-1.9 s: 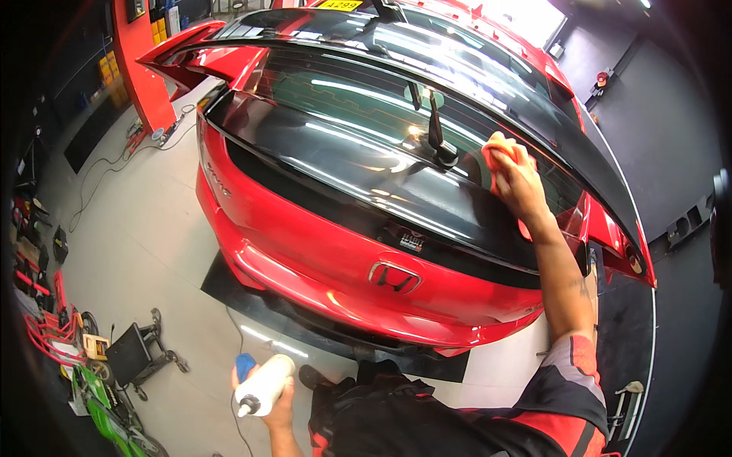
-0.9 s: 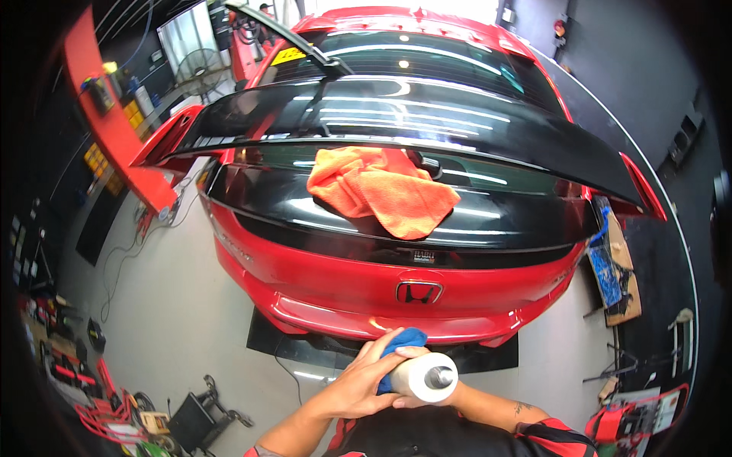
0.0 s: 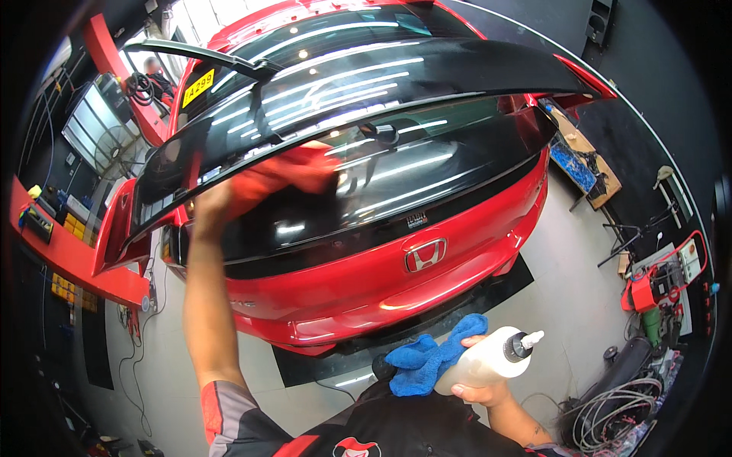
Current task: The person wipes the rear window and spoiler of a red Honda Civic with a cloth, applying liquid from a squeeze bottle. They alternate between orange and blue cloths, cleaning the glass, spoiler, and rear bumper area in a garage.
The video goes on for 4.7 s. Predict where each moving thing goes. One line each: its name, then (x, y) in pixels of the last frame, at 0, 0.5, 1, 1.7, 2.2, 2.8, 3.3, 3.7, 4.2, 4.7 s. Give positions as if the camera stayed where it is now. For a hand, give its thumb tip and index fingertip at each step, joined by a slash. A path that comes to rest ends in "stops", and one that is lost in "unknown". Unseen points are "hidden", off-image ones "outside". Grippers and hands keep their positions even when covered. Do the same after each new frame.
orange cloth: (280, 175) (263, 169) (333, 134) (327, 123) (268, 147) (326, 129) (312, 139) (323, 139) (281, 150) (282, 144)
blue cloth: (432, 356) (436, 367) (436, 369) (439, 373) (426, 366) (417, 369) (413, 369) (416, 368) (422, 366) (431, 368)
white squeeze bottle: (488, 360) (495, 376) (499, 384) (498, 390) (488, 378) (479, 380) (475, 379) (476, 377) (481, 374) (488, 376)
left hand: (233, 173)/(234, 159) (299, 154)/(298, 133) (346, 151)/(351, 128) (350, 149)/(354, 142) (279, 163)/(291, 156) (336, 140)/(334, 139) (313, 143)/(319, 145) (326, 148)/(334, 137) (301, 126)/(301, 120) (294, 115)/(289, 115)
right hand: (450, 396)/(467, 342) (452, 409)/(474, 359) (450, 413)/(476, 366) (450, 415)/(476, 371) (441, 404)/(460, 362) (432, 408)/(446, 366) (433, 408)/(446, 366) (433, 407)/(447, 365) (440, 403)/(451, 363) (444, 406)/(462, 362)

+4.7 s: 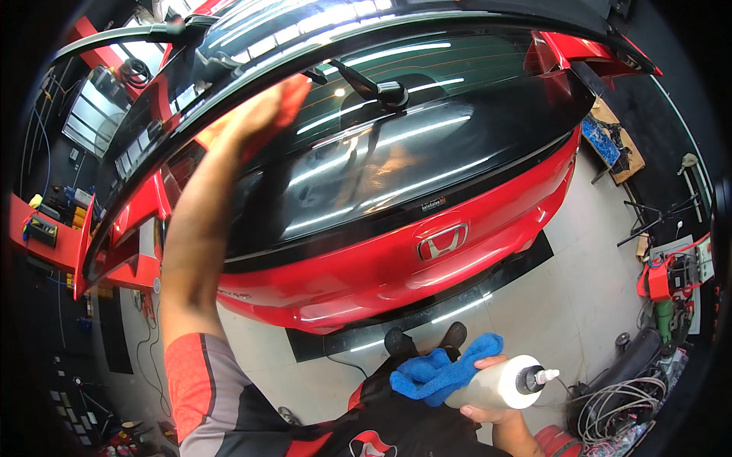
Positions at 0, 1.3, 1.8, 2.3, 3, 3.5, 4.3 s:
orange cloth: (272, 112) (191, 171) stops
blue cloth: (443, 371) (356, 334) (248, 202) (278, 140) (248, 193) (253, 180) (314, 110)
white squeeze bottle: (503, 385) (427, 372) (443, 395) (449, 387) (455, 387) (458, 396) (465, 399)
left hand: (284, 77)/(280, 78) (331, 320)/(347, 281) (241, 216)/(261, 165) (285, 131)/(316, 115) (293, 116)/(324, 103) (310, 107)/(336, 93) (325, 123)/(346, 114)
right hand: (454, 412)/(477, 368) (394, 408)/(377, 360) (412, 418)/(399, 377) (417, 422)/(413, 373) (426, 415)/(419, 370) (428, 420)/(420, 376) (434, 423)/(429, 380)

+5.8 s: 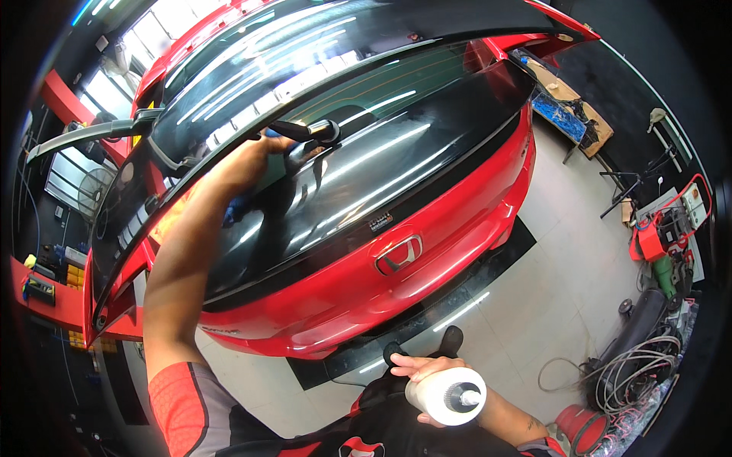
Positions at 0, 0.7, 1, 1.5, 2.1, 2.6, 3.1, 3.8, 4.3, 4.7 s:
blue cloth: (265, 143) (227, 208) (252, 148) (264, 161) (260, 152) (277, 159) (287, 160) (296, 155) (304, 149) (285, 158)
white squeeze bottle: (447, 395) (447, 395) (447, 394) (444, 398) (431, 396) (432, 388) (443, 382) (451, 383) (452, 375) (458, 373)
left hand: (263, 146)/(284, 139) (255, 149)/(275, 134) (256, 163)/(279, 147) (267, 169)/(281, 157) (267, 151)/(260, 137) (291, 151)/(270, 147) (307, 165)/(281, 156) (315, 155)/(286, 140) (325, 160)/(296, 129) (306, 163)/(277, 131)
right hand: (420, 420)/(410, 380) (419, 420)/(410, 380) (421, 421)/(411, 380) (419, 423)/(408, 383) (411, 424)/(392, 383) (411, 420)/(392, 375) (420, 409)/(404, 366) (428, 411)/(413, 370) (428, 404)/(416, 360) (430, 402)/(422, 358)

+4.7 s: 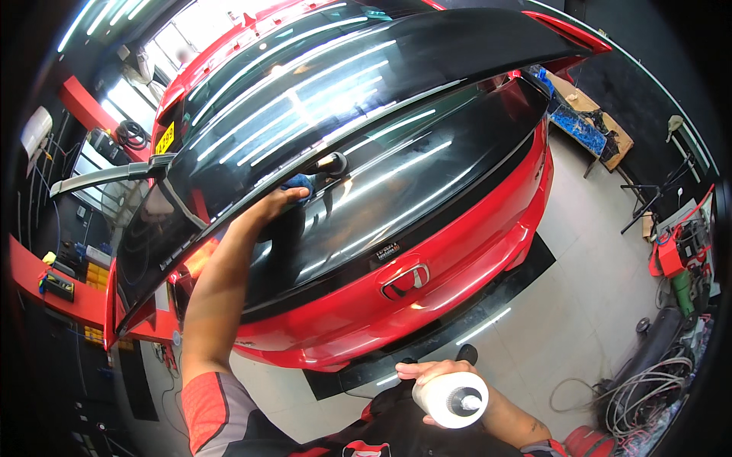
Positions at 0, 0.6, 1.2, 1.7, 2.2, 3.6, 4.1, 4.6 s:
blue cloth: (297, 185) (295, 185) (293, 185) (305, 180) (320, 174) (296, 155) (290, 181) (273, 190)
white squeeze bottle: (452, 399) (449, 402) (450, 408) (444, 403) (448, 405) (449, 406) (440, 411) (441, 417)
left hand: (317, 191)/(290, 158) (319, 190)/(295, 166) (313, 191)/(288, 159) (315, 178)/(282, 154) (322, 173)/(284, 146) (319, 168)/(287, 122) (318, 177)/(283, 121) (310, 163)/(270, 117)
right hand: (423, 423)/(417, 383) (424, 425)/(415, 386) (424, 427)/(414, 391) (419, 427)/(408, 389) (422, 428)/(413, 389) (422, 429)/(419, 390) (413, 431)/(409, 391) (413, 435)/(410, 398)

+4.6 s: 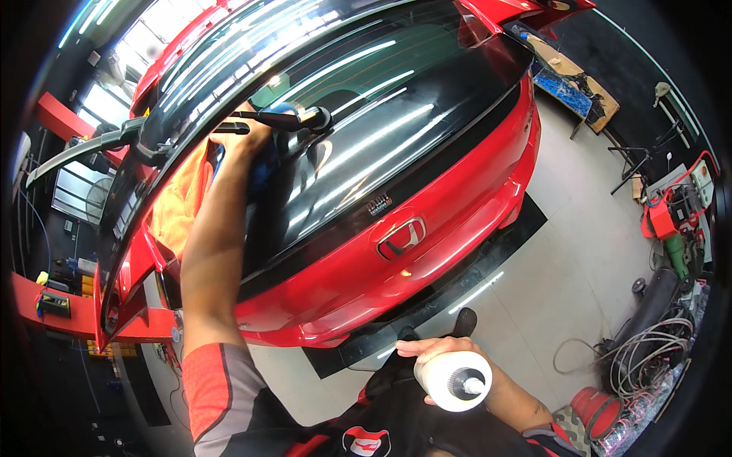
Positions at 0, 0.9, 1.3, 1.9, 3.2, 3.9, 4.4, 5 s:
orange cloth: (181, 200) (181, 200) (181, 200) (181, 200) (181, 200) (181, 200) (181, 200) (267, 149)
blue cloth: (263, 154) (273, 141) (271, 132) (276, 144) (274, 136) (235, 185) (427, 324) (463, 347)
white squeeze bottle: (454, 379) (456, 382) (463, 377) (459, 387) (453, 386) (444, 390) (443, 372) (472, 389)
left hand: (300, 123)/(256, 82) (286, 148)/(254, 93) (288, 135)/(252, 87) (289, 156)/(260, 97) (295, 146)/(249, 102) (232, 194)/(227, 173) (302, 293)/(311, 254) (277, 124)/(272, 115)
right hand: (426, 401)/(421, 360) (426, 403)/(423, 362) (431, 399)/(432, 358) (429, 405)/(428, 366) (428, 406)/(421, 366) (419, 411)/(407, 375) (408, 398)/(402, 357) (440, 412)/(445, 380)

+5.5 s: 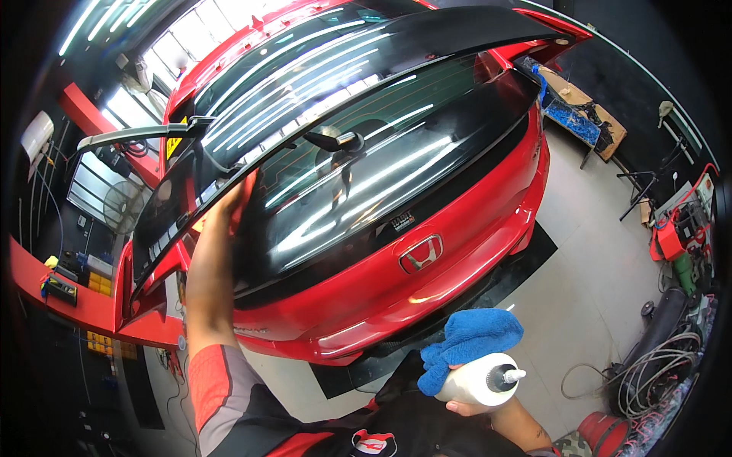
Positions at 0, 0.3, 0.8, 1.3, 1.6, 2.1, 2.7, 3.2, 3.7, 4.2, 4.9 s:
orange cloth: (238, 197) (314, 148) (292, 168) (310, 166) (290, 182) (291, 187) (305, 178) (310, 161) (313, 156) (291, 172) (317, 162)
blue cloth: (471, 339) (469, 337) (470, 335) (452, 331) (442, 333) (455, 328) (455, 329) (463, 333) (479, 325) (459, 328) (464, 314)
white squeeze bottle: (479, 380) (478, 377) (481, 378) (465, 376) (459, 377) (470, 370) (469, 370) (475, 377) (490, 368) (473, 371) (475, 358)
left hand: (248, 162)/(247, 150) (320, 149)/(319, 147) (304, 128)/(301, 115) (336, 159)/(329, 147) (304, 187)/(294, 149) (311, 178)/(297, 154) (329, 165)/(309, 148) (338, 141)/(327, 118) (340, 145)/(335, 126) (312, 179)/(292, 147) (352, 145)/(347, 106)
right hand: (446, 409)/(449, 368) (445, 405)/(448, 366) (446, 407)/(448, 363) (434, 405)/(431, 363) (431, 406)/(423, 366) (439, 399)/(438, 359) (441, 402)/(436, 361) (443, 404)/(442, 363) (455, 396)/(460, 353) (443, 402)/(441, 357) (445, 392)/(444, 344)

